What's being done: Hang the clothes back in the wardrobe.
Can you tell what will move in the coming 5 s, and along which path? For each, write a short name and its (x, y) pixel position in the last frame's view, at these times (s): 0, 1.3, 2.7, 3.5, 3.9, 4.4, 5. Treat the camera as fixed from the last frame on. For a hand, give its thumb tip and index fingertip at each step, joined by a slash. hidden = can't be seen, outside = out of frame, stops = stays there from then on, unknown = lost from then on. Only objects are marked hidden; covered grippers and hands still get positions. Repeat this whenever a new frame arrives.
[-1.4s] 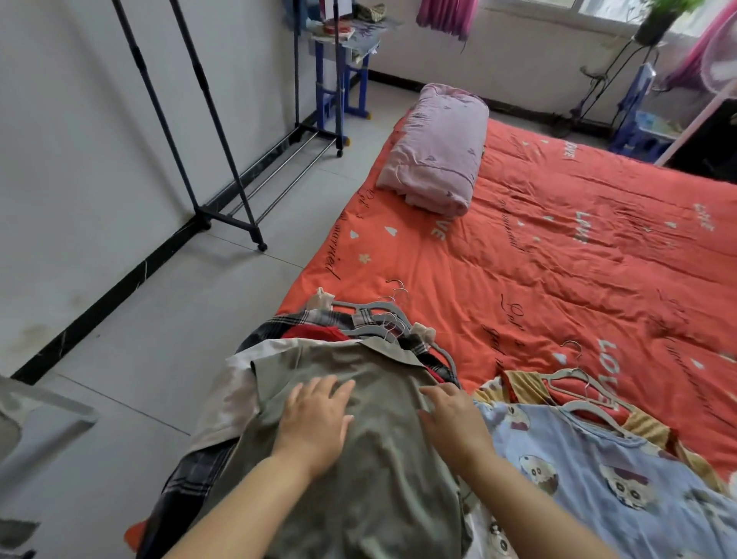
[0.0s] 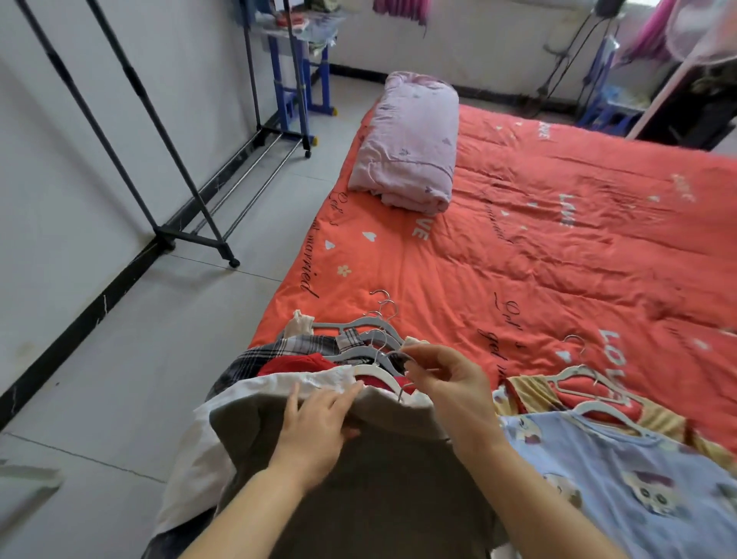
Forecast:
olive green short-sleeved shirt on hanger: (374, 496) hidden hidden outside outside stops

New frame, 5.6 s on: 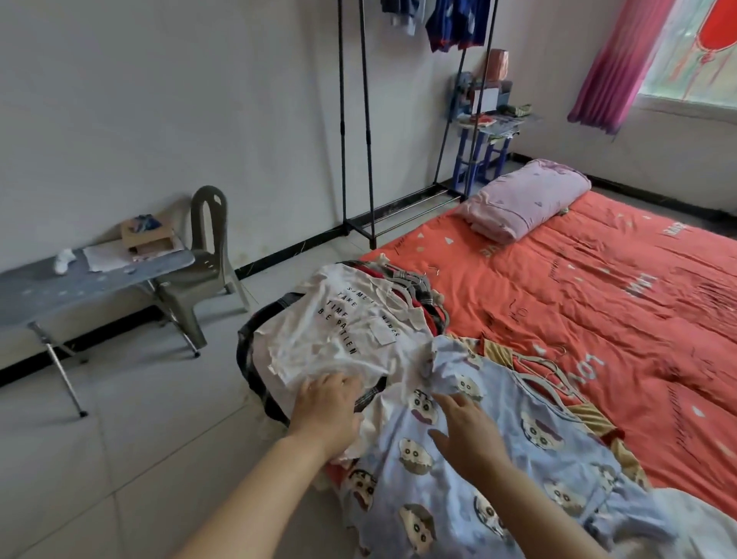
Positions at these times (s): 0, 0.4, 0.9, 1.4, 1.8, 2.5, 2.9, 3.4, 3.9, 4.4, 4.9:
white shirt with black lettering on hanger: (343, 340) (343, 340) (343, 340) (343, 340) (354, 344) (341, 302) (288, 314) (270, 460) outside outside outside
left hand: (365, 403)/(364, 369) (321, 319)/(329, 299) (321, 274)/(331, 262) (365, 280)/(374, 273) (379, 292)/(386, 286) (359, 252)/(372, 240) (322, 250)/(334, 235) (337, 380)/(356, 367) outside outside outside
right hand: (427, 423)/(428, 384) (369, 340)/(380, 315) (356, 302)/(370, 285) (395, 293)/(403, 287) (403, 297)/(408, 293) (371, 256)/(370, 242) (335, 275)/(340, 255) (350, 484)/(366, 464) unknown

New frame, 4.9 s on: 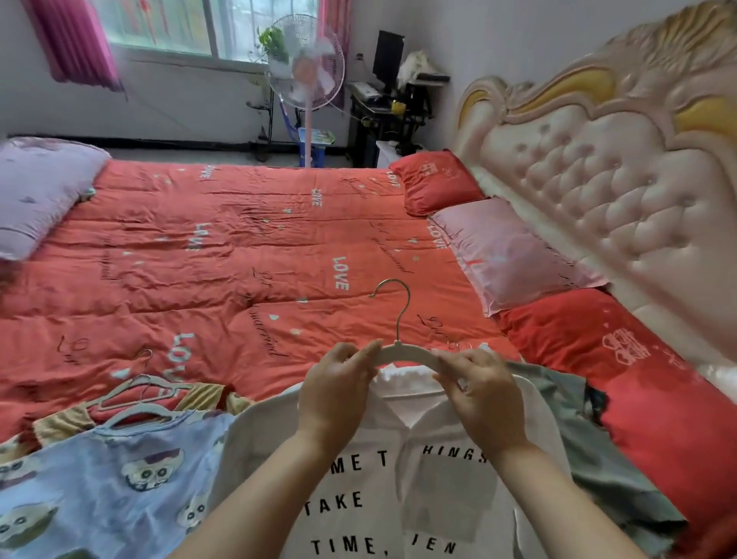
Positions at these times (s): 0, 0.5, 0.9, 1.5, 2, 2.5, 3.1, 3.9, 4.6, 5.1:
white shirt with black lettering on hanger: (397, 501) (372, 429) (363, 456) (367, 482) stops
left hand: (371, 374)/(379, 341) (345, 341)/(344, 320) (336, 382)/(327, 360) (229, 448)/(220, 417) outside unknown
right hand: (437, 382)/(434, 352) (382, 343)/(379, 327) (375, 387)/(371, 372) (303, 426)/(297, 398) outside outside outside outside outside outside

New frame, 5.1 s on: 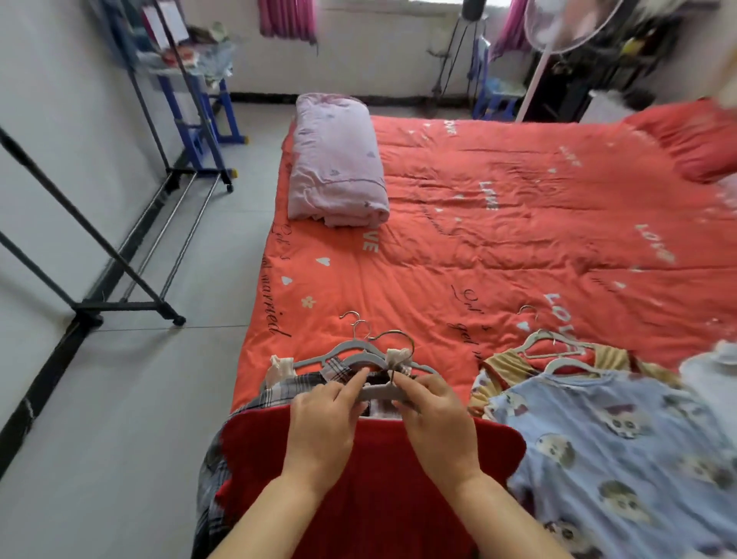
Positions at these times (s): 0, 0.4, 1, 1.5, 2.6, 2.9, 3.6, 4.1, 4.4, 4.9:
red top on hanger: (374, 496) outside hidden hidden hidden outside outside outside outside outside
left hand: (362, 406)/(370, 367) outside/(648, 527) unknown
right hand: (396, 410)/(391, 377) outside/(721, 525) unknown

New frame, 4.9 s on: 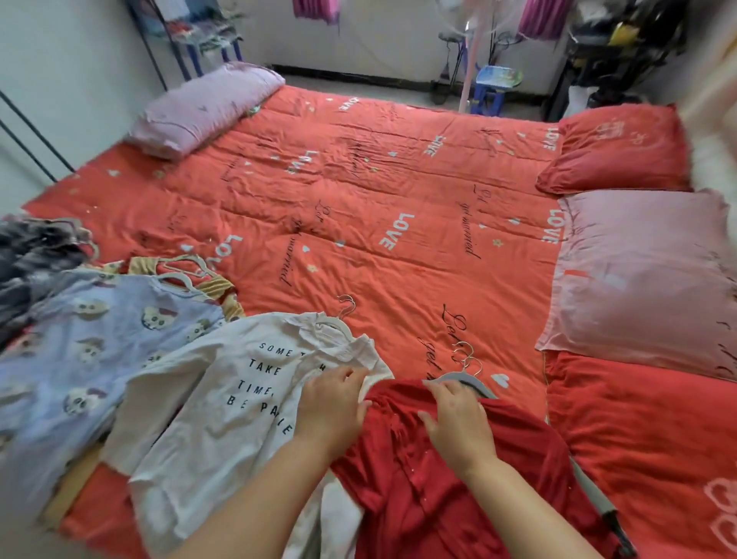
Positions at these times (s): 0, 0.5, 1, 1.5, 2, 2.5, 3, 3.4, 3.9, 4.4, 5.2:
black and white plaid shirt on hanger: (32, 265) (32, 265) (32, 265) (32, 265) (32, 265) (32, 265) (32, 265) (16, 290) outside outside outside
left hand: (372, 393)/(369, 362) outside/(5, 413) outside outside outside outside outside (17, 230)/(27, 214) outside/(5, 198) outside outside
right hand: (415, 404)/(421, 371) (95, 457)/(106, 405) outside outside outside outside outside (48, 229)/(60, 220) (24, 218)/(29, 210) outside outside

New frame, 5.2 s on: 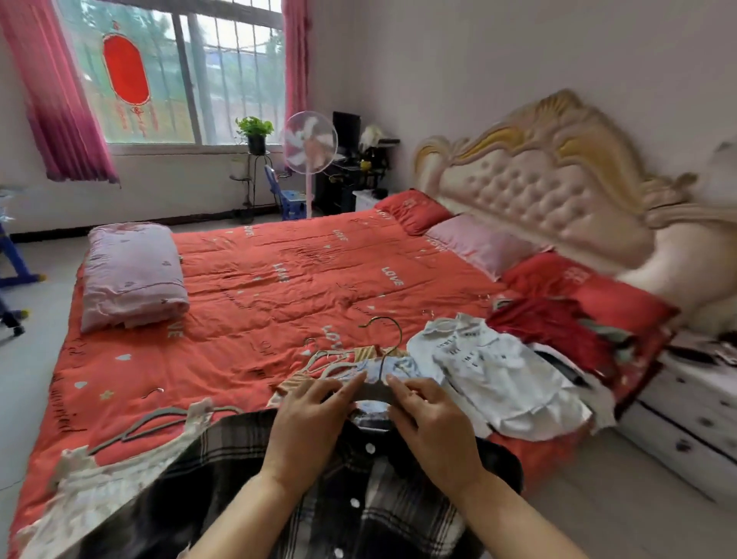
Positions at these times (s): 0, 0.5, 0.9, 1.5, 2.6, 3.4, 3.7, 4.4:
black and white plaid shirt on hanger: (363, 507) (632, 483) (702, 428) (600, 320) (474, 356) (487, 357) stops
left hand: (351, 408)/(361, 373) (635, 391)/(655, 356) (693, 333)/(704, 305) (576, 261)/(580, 242) (452, 326)/(438, 315) (451, 327)/(438, 321) (441, 338)/(426, 332) (377, 369)/(361, 356)
right hand: (389, 414)/(389, 375) (675, 391)/(680, 356) (716, 331)/(722, 305) (597, 258)/(598, 250) (458, 320)/(451, 311) (462, 327)/(450, 317) (454, 333)/(441, 327) (412, 360)/(399, 350)

